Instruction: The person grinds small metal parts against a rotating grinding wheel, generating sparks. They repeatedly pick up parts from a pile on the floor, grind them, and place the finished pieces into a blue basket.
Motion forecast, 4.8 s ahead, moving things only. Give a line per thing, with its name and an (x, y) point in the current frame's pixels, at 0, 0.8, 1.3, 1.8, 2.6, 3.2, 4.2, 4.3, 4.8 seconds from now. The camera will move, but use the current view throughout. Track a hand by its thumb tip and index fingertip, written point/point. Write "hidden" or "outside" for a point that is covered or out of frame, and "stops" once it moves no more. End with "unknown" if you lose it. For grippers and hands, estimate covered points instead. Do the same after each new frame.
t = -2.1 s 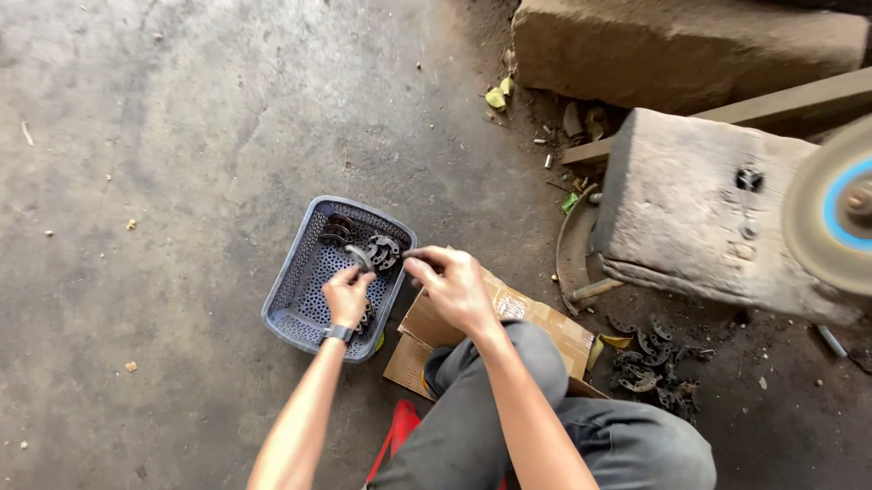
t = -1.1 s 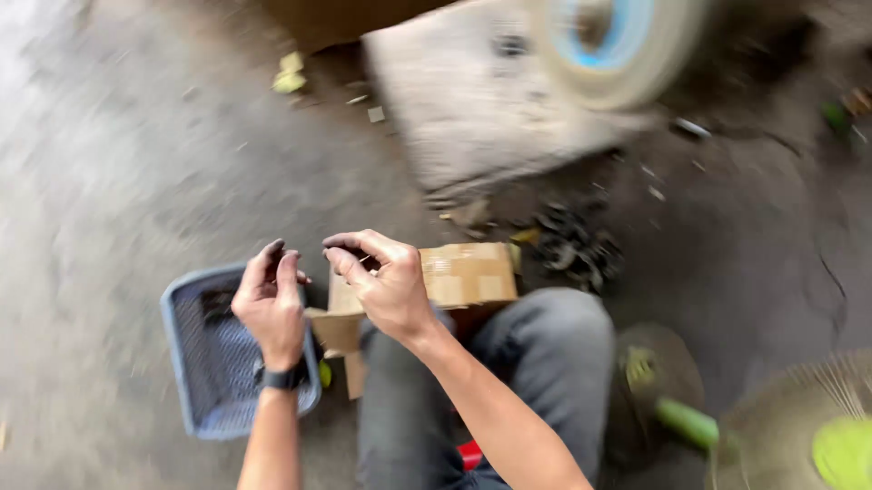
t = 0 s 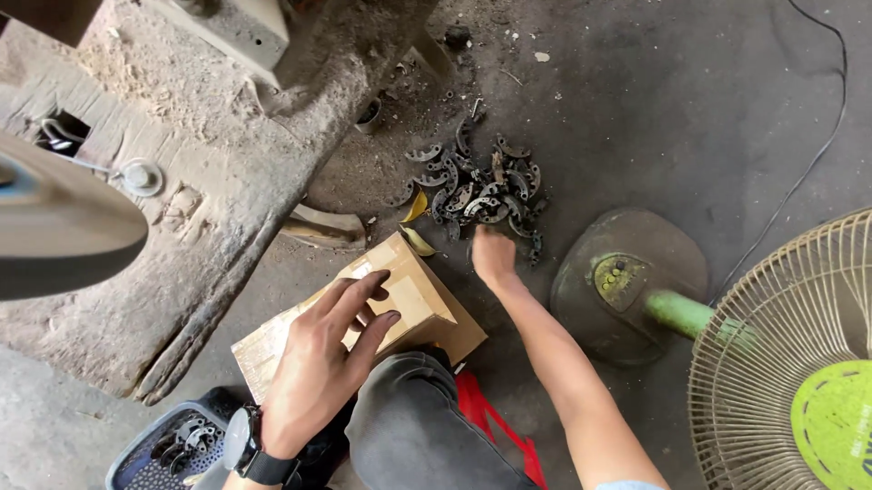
curved metal brake shoe: hidden (492, 238) (465, 241) outside outside outside outside outside outside
left hand: (393, 322)/(384, 279) (397, 314)/(386, 272) (388, 296)/(378, 259) (277, 257)/(259, 229) (209, 211)/(199, 202) (210, 209)/(193, 199) (208, 226)/(199, 213) (205, 228)/(201, 215) (204, 229)/(194, 216)
right hand: (483, 238)/(484, 231) (506, 202)/(504, 175) (468, 223)/(478, 213) (328, 195)/(320, 181) (287, 167)/(281, 149) (280, 166)/(272, 149) (250, 175)/(238, 157) (248, 178)/(237, 165) (269, 174)/(258, 155)

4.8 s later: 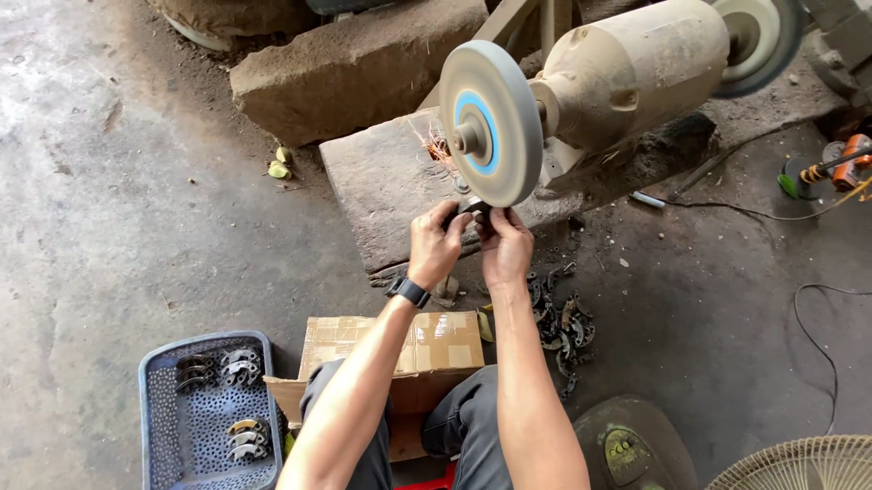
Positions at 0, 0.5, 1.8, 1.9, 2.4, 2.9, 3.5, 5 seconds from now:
left hand: (465, 215)/(461, 206) (456, 216)/(454, 209) (473, 215)/(470, 200) (477, 215)/(474, 202) (478, 214)/(472, 204) (443, 218)/(440, 200) (457, 220)/(456, 206) (449, 218)/(446, 206)
right hand: (499, 207)/(495, 195) (490, 205)/(485, 194) (506, 206)/(501, 195) (511, 205)/(506, 194) (513, 205)/(507, 193) (478, 205)/(474, 195) (488, 201)/(484, 192) (478, 201)/(473, 195)

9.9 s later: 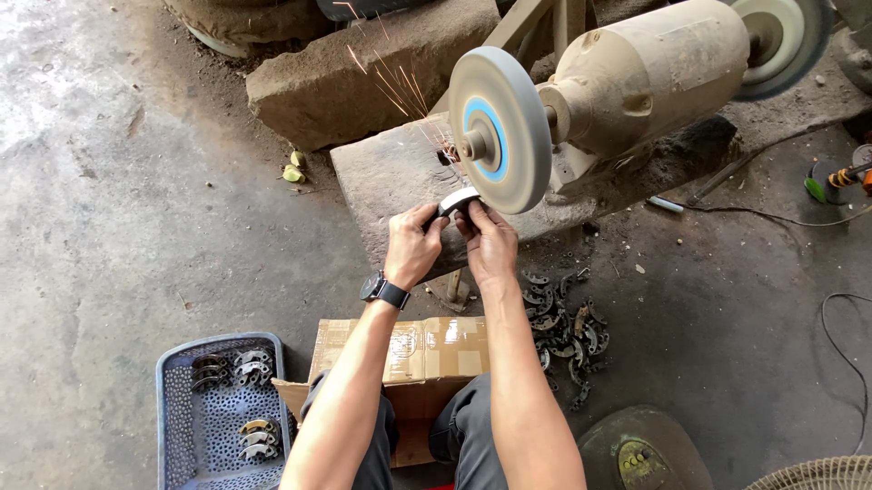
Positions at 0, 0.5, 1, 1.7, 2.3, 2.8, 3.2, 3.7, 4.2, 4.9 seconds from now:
curved metal brake shoe: (456, 199) (454, 202) (457, 204) (454, 209) (487, 214) (492, 213) (490, 220) (469, 212) (492, 212) (478, 214)
left hand: (443, 219)/(441, 205) (435, 221)/(433, 205) (446, 220)/(443, 207) (434, 225)/(432, 211) (484, 225)/(480, 221) (489, 226)/(487, 218) (489, 226)/(483, 217) (452, 228)/(448, 215) (491, 220)/(482, 219) (466, 228)/(462, 219)
right hand: (476, 204)/(473, 197) (471, 209)/(466, 202) (481, 208)/(479, 200) (473, 215)/(468, 207) (518, 211)/(514, 200) (521, 206)/(514, 197) (522, 209)/(517, 198) (490, 215)/(482, 207) (523, 208)/(517, 195) (500, 218)/(493, 211)

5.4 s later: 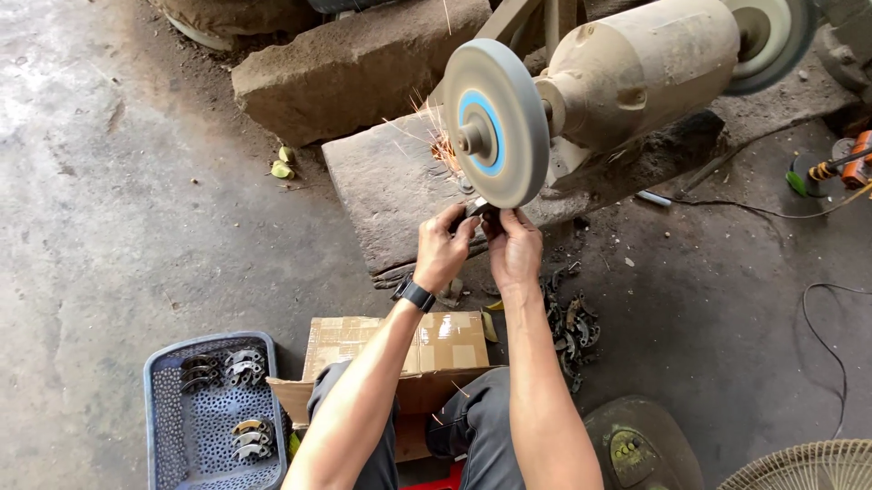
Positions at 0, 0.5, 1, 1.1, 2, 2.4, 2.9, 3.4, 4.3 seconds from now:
curved metal brake shoe: (478, 206) (483, 205) (473, 202) (474, 202) (461, 205) (457, 197) (453, 193) (468, 193) (464, 197)
left hand: (475, 220)/(467, 217) (481, 222)/(475, 218) (461, 218)/(459, 205) (465, 216)/(461, 201) (446, 221)/(442, 207) (447, 214)/(442, 200) (433, 211)/(430, 198) (455, 213)/(453, 199) (453, 218)/(453, 207)
right hand: (507, 205)/(499, 196) (512, 201)/(506, 188) (498, 207)/(493, 200) (499, 206)/(493, 198) (482, 210)/(477, 201) (480, 201)/(475, 192) (470, 199)/(464, 190) (487, 201)/(485, 192) (487, 202)/(483, 194)

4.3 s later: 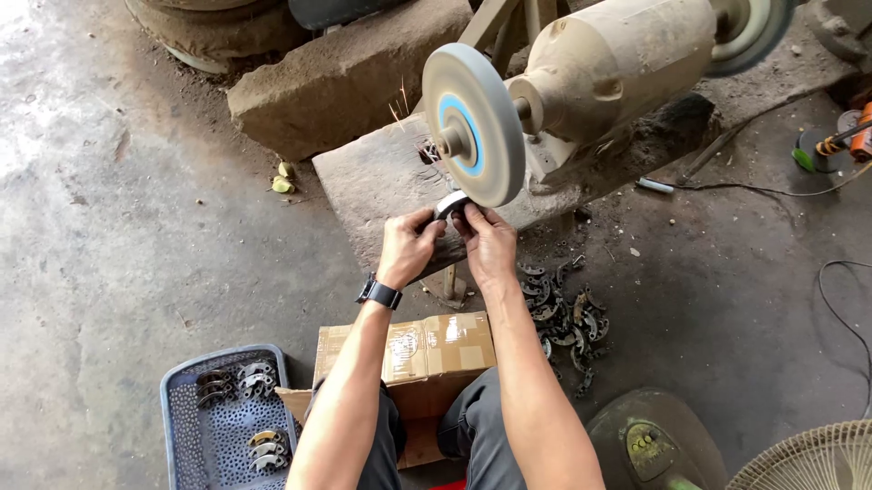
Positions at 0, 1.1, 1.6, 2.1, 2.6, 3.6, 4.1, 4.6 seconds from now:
curved metal brake shoe: (450, 203) (441, 203) (446, 203) (443, 201) (440, 203) (433, 200) (462, 209) (477, 211)
left hand: (439, 225)/(439, 214) (421, 222)/(422, 205) (438, 227)/(440, 226) (432, 224)/(430, 213) (421, 221)/(419, 205) (415, 221)/(411, 207) (447, 223)/(442, 209) (464, 216)/(466, 216)
right hand: (472, 207)/(469, 199) (459, 210)/(455, 201) (466, 205)/(463, 198) (461, 205)/(458, 198) (457, 209)/(453, 201) (450, 207)/(446, 201) (483, 216)/(476, 209) (496, 217)/(489, 211)

